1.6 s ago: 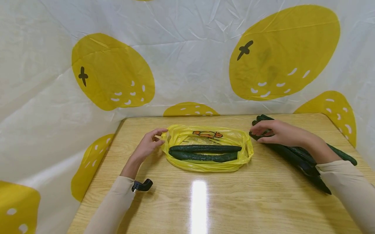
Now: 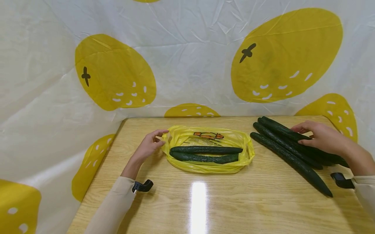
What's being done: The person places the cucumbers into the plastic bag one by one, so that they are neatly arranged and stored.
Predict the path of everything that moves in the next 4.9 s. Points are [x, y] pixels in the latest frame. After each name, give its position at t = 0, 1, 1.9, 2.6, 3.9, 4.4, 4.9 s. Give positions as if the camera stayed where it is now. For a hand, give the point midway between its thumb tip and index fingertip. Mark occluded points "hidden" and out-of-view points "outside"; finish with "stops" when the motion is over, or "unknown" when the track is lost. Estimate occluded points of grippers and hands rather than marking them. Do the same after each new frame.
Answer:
dark green cucumber with a tapered tip: [302, 138] [302, 138] [302, 139] [302, 139] [279, 128] [265, 125] [252, 124]
right hand: [300, 137] [303, 138] [301, 138] [300, 137] [274, 127] [261, 124] [249, 123]

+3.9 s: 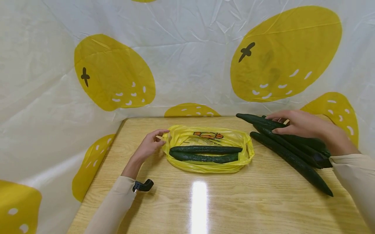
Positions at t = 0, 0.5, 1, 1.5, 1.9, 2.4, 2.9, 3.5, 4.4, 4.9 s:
dark green cucumber with a tapered tip: [278, 127] [264, 124] [251, 123] [238, 125] [228, 126] [218, 127] [210, 129] [211, 135] [208, 141] [208, 142]
right hand: [274, 126] [261, 123] [248, 122] [236, 124] [228, 126] [217, 127] [210, 130] [209, 135] [205, 141] [206, 143]

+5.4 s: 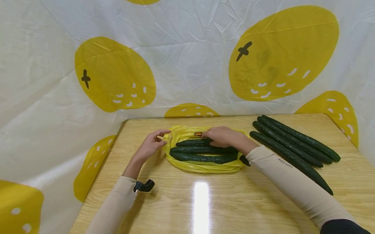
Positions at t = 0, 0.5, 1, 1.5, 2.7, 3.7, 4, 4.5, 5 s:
right hand: [209, 143] [218, 142] [229, 141] [238, 136] [262, 138] [277, 146] stops

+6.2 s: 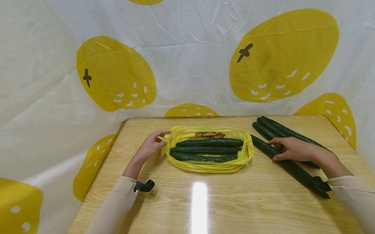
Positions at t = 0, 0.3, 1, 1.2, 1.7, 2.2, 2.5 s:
long dark green cucumber: [289, 164] [289, 165] [281, 148] [277, 144] [266, 133] [256, 127] hidden
right hand: [274, 151] [274, 152] [272, 142] [271, 139] [264, 130] [255, 125] unknown

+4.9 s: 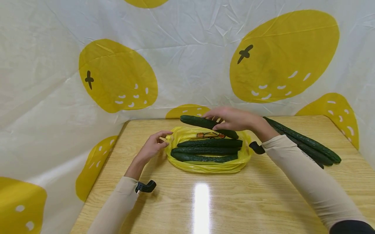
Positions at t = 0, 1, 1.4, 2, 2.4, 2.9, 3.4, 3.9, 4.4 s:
long dark green cucumber: [211, 125] [207, 134] [208, 135] stops
right hand: [210, 124] [204, 135] [204, 137] [207, 136] [207, 136] [216, 136] [229, 145] [234, 157] [237, 162]

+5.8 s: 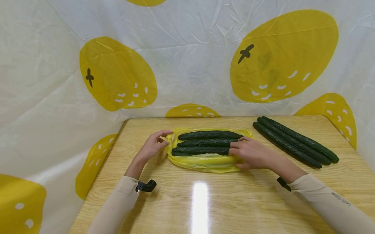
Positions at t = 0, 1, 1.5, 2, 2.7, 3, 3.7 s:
right hand: [237, 162] [248, 155] [261, 149] [274, 145] [282, 145] [283, 145] [283, 142]

